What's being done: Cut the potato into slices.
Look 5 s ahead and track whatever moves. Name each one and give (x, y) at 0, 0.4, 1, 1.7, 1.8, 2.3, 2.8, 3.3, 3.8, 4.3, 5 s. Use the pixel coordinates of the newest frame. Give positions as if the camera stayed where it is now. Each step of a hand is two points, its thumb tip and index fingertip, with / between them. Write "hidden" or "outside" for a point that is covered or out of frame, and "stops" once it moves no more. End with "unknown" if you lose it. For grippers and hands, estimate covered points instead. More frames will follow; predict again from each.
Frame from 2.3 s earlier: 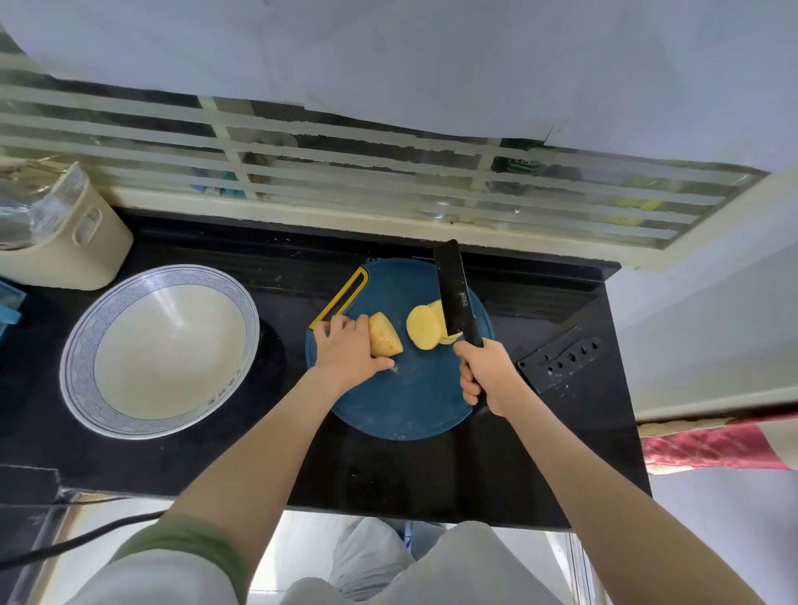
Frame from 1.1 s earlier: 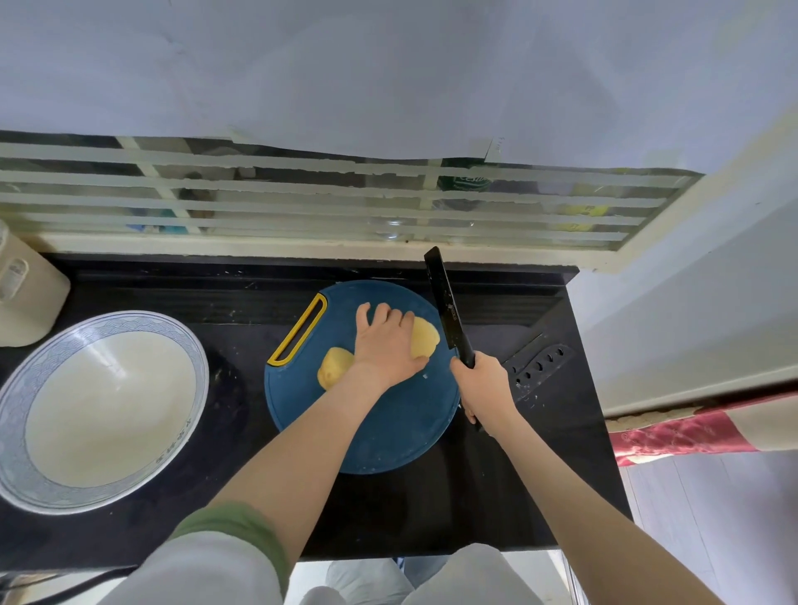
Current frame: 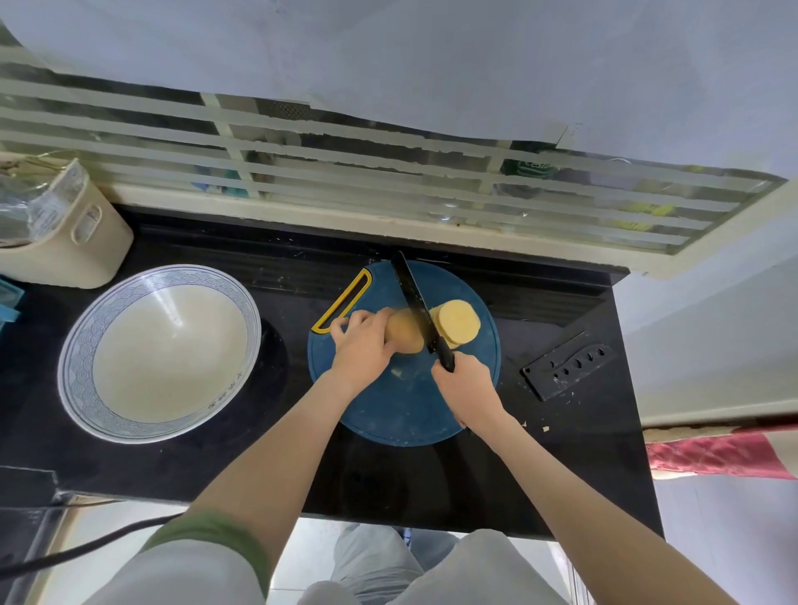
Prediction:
black kitchen knife: (420, 312) (421, 315) (410, 317) (401, 321) (400, 324) (403, 332) (404, 326) (409, 332) (425, 313) (389, 342) (401, 330)
potato chunk: (403, 331) (400, 334) (400, 331) (394, 333) (394, 334) (394, 334) (395, 332) (394, 330) (382, 344) (372, 353) (361, 351)
left hand: (407, 333)/(393, 308) (406, 344)/(382, 315) (406, 340)/(382, 309) (401, 341)/(378, 315) (400, 342)/(376, 316) (399, 346)/(374, 318) (398, 341)/(376, 315) (397, 337)/(376, 314) (385, 352)/(364, 322) (387, 374)/(352, 327) (376, 366)/(347, 332)
right hand: (438, 360)/(442, 377) (435, 359)/(435, 374) (426, 362)/(428, 373) (419, 363)/(425, 373) (419, 364)/(425, 373) (421, 367)/(429, 377) (421, 366)/(428, 374) (429, 374)/(435, 385) (442, 356)/(446, 368) (415, 386)/(420, 400) (420, 370)/(426, 385)

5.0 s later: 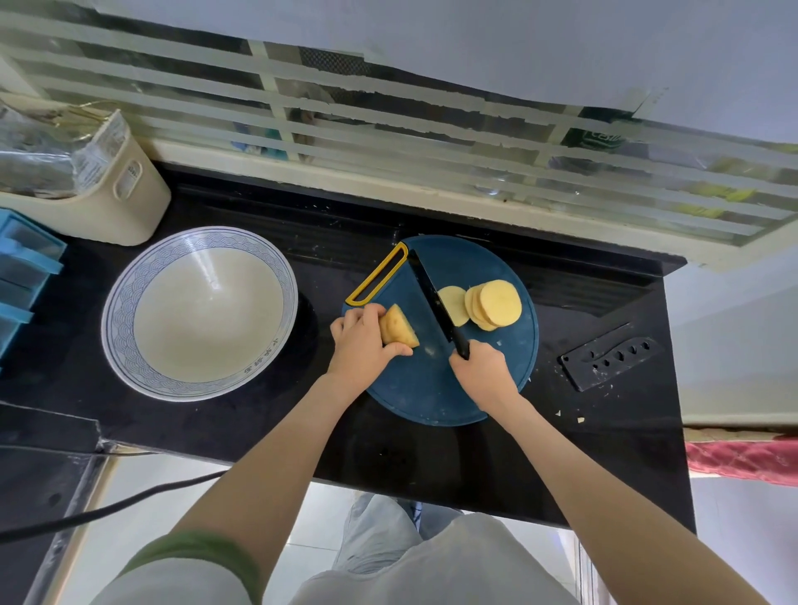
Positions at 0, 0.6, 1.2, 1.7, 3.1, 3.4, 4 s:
black kitchen knife: (439, 308) (425, 305) (421, 312) (411, 307) (412, 324) (434, 321) (441, 301)
round potato slice: hidden hidden hidden hidden (415, 316) (442, 316) (452, 316)
left hand: (411, 343)/(382, 306) (396, 322)/(390, 295) (399, 323)/(391, 299) (400, 321)/(386, 297) (393, 318)/(383, 299) (395, 319)/(384, 302) (405, 323)/(400, 300)
right hand: (456, 351)/(461, 366) (442, 356)/(443, 372) (438, 363)/(441, 375) (432, 356)/(437, 367) (434, 367)/(440, 376) (457, 369)/(462, 382) (460, 349)/(466, 363)

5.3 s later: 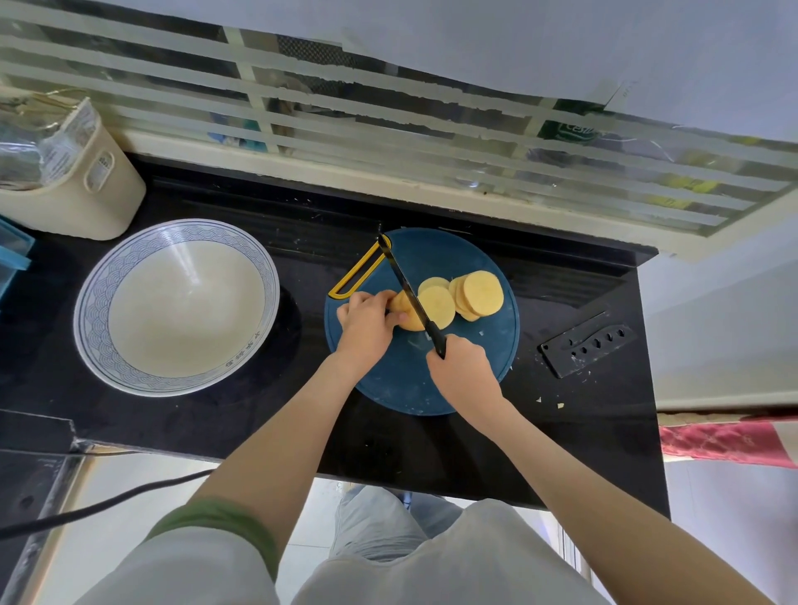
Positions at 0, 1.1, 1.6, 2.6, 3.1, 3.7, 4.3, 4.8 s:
black kitchen knife: (411, 297) (421, 285) (419, 285) (407, 303) (405, 301) (398, 310) (449, 291) (466, 293)
potato chunk: (404, 311) (386, 323) (374, 312) (387, 315) (388, 314) (377, 319) (389, 317) (415, 320)
left hand: (401, 305)/(393, 290) (390, 320)/(388, 288) (381, 328)/(364, 289) (395, 332)/(380, 296) (396, 331)/(380, 297) (382, 340)/(366, 302) (395, 332)/(379, 292) (410, 317)/(424, 292)
right hand: (432, 346)/(436, 359) (433, 330)/(435, 345) (430, 333)/(431, 345) (423, 350)/(421, 363) (422, 353)/(424, 363) (417, 357)/(424, 369) (447, 338)/(459, 351) (466, 337)/(486, 356)

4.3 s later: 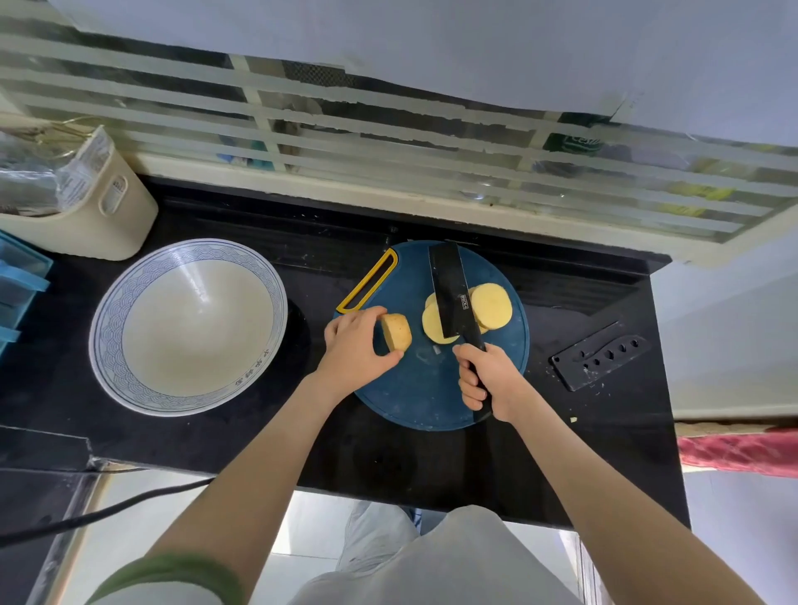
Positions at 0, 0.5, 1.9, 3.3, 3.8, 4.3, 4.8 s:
black kitchen knife: (456, 306) (473, 308) (496, 300) (417, 319) (412, 321) (407, 337) (434, 314)
potato chunk: (397, 332) (423, 335) (422, 344) (399, 336) (399, 338) (391, 336) (388, 341)
left hand: (403, 347)/(386, 306) (418, 331)/(431, 305) (455, 312)/(449, 297) (407, 345)/(386, 314) (407, 348)/(388, 314) (397, 348)/(377, 320) (393, 355)/(375, 322)
right hand: (455, 352)/(467, 366) (474, 353)/(495, 371) (497, 345)/(515, 362) (438, 370)/(440, 382) (436, 373)/(438, 384) (428, 384)/(437, 393) (437, 360)/(449, 371)

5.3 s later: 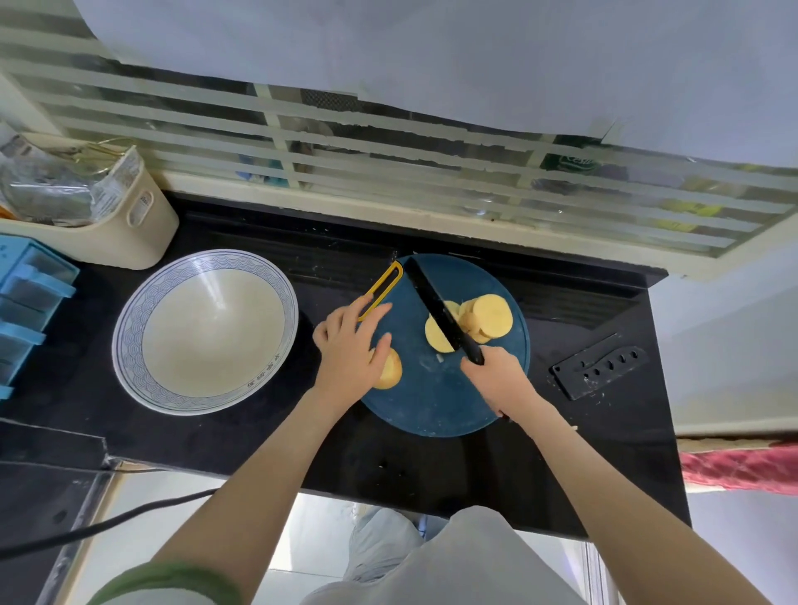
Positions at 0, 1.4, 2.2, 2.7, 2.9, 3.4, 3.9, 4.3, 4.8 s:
black kitchen knife: (440, 314) (421, 321) (425, 329) (401, 334) (398, 331) (391, 331) stops
potato chunk: (387, 368) (385, 364) (384, 348) stops
left hand: (388, 335)/(386, 307) (395, 376)/(369, 346) (392, 361)/(375, 319) (390, 356)/(369, 323) (390, 356)/(367, 323) (389, 357)/(366, 327) stops
right hand: (466, 360)/(471, 374) (448, 365)/(455, 381) (446, 377)/(451, 393) (421, 375)/(423, 391) (418, 374)/(421, 388) (414, 378)/(419, 389) (406, 377)/(410, 388) (401, 376)/(407, 386) (407, 378)/(414, 388)

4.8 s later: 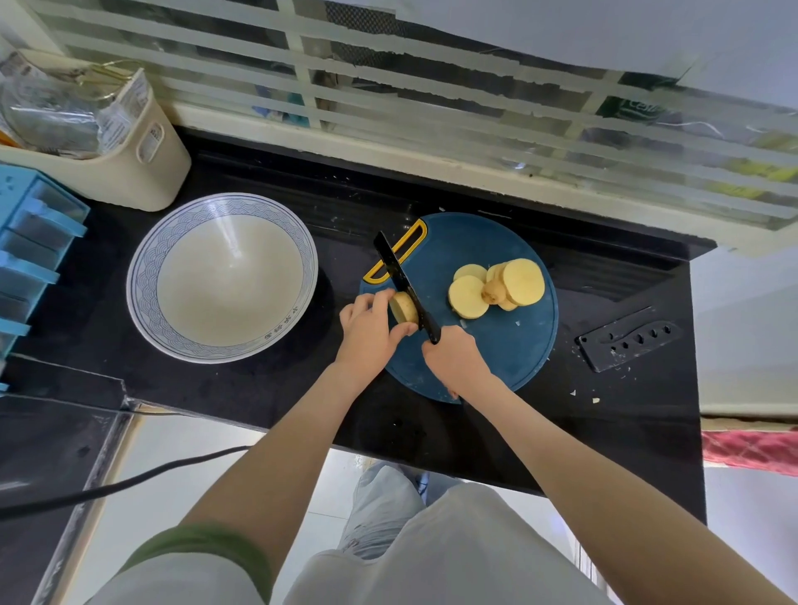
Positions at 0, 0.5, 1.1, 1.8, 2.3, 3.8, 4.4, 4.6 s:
black kitchen knife: (409, 292) (413, 302) (421, 305) (423, 307) (440, 284) (433, 294) (445, 283) (444, 289)
round potato slice: hidden (431, 304) (431, 304) (431, 304) (449, 290) (455, 281) stops
left hand: (411, 320)/(391, 290) (412, 317)/(391, 288) (410, 319)/(390, 293) (424, 315)/(402, 284) (412, 326)/(391, 295) (407, 315)/(398, 288) (394, 304)/(396, 284) (403, 307)/(398, 281)
right hand: (428, 340)/(435, 351) (434, 351)/(440, 364) (452, 354)/(459, 365) (444, 356)/(448, 366) (462, 332)/(466, 345) (461, 344)/(462, 352) (465, 331)/(472, 345) (464, 340)/(470, 352)

